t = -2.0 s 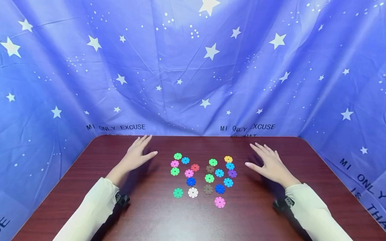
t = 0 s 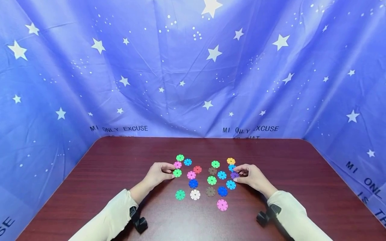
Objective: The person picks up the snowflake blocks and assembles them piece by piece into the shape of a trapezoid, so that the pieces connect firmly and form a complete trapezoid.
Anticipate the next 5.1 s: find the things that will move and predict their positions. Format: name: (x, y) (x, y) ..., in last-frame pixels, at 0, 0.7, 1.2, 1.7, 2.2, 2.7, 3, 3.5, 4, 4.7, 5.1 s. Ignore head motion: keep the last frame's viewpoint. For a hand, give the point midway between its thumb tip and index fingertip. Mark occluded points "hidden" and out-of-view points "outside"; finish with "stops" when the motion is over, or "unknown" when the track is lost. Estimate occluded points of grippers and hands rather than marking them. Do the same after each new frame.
light green snowflake block: (177, 173) (177, 173) (177, 174) (177, 174) (176, 174) (176, 170) (181, 164) (189, 159) (199, 160) (202, 160) (203, 162)
purple snowflake block: (235, 175) (236, 175) (236, 176) (238, 174) (238, 174) (233, 170) (226, 163) (218, 159) (211, 158) (210, 159) (209, 161)
left hand: (177, 174) (179, 173) (179, 174) (180, 175) (180, 176) (180, 171) (184, 164) (192, 158) (202, 159) (206, 158) (206, 160)
right hand: (237, 176) (239, 177) (239, 177) (241, 175) (241, 174) (237, 169) (229, 163) (222, 158) (216, 157) (214, 160) (214, 163)

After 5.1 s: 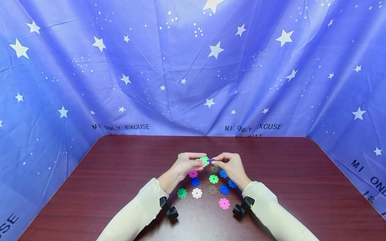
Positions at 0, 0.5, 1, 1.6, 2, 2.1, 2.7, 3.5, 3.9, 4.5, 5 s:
pink snowflake block: (180, 163) (180, 163) (180, 163) (180, 163) (183, 164) (183, 165) (182, 165) (193, 157) (198, 157) (201, 157) (203, 157)
left hand: (208, 159) (204, 159) (184, 158) (181, 162) (184, 164) (185, 165) (184, 167) (196, 157) (201, 157) (204, 157) (207, 157)

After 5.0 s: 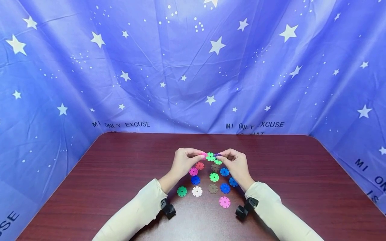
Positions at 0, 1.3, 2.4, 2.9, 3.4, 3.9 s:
light green snowflake block: (183, 154) (183, 154) (181, 155) (185, 154) (196, 158) (199, 157)
left hand: (208, 156) (186, 151) (185, 155) (189, 154) (199, 158) (202, 157)
right hand: (220, 156) (214, 159) stops

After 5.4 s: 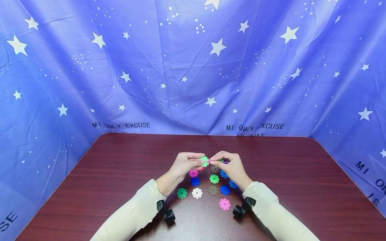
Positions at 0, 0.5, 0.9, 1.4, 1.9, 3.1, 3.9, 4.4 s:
dark green snowflake block: (182, 193) (182, 193) (182, 193) (182, 193) (182, 194) (183, 177) (195, 158) (199, 156)
left hand: (207, 159) (204, 161) (192, 174) (185, 190) (186, 194) (188, 179) (198, 158) (201, 158)

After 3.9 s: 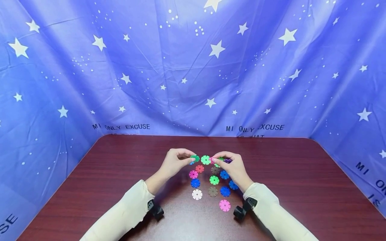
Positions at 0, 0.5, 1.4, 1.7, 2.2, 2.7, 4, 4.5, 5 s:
dark green snowflake block: (195, 159) (199, 157) (201, 156) (201, 156) (200, 157) (200, 156) (201, 154) stops
light blue snowflake block: (191, 163) (191, 163) (191, 163) (191, 163) (191, 163) (190, 161) (189, 156) (192, 154) (193, 153)

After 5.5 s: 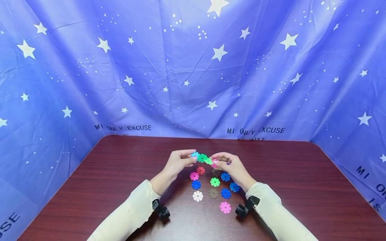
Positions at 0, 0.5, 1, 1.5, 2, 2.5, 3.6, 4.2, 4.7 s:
light green snowflake block: (223, 166) (220, 176) (223, 178) (223, 177) stops
purple snowflake block: (228, 169) (226, 181) (228, 183) (228, 183) (227, 182) (228, 181) hidden (229, 180) (229, 180)
pink snowflake block: (215, 163) (214, 171) (218, 172) (219, 171) (219, 171) (220, 171) hidden (221, 169) (222, 169)
light green snowflake block: (209, 161) (208, 165) (213, 165) (215, 165) (215, 165) (215, 167) hidden (217, 163) (218, 164)
dark green snowflake block: (202, 158) (204, 160) (209, 160) (210, 159) (211, 159) (211, 161) (211, 159) (214, 157) (215, 158)
light blue snowflake block: (195, 156) (197, 157) (200, 158) (203, 158) (204, 159) (204, 161) (205, 160) (208, 156) (208, 157)
left hand: (199, 156) (201, 157) (204, 158) (204, 157) (206, 157) (207, 158) (207, 158) (196, 173) (198, 176)

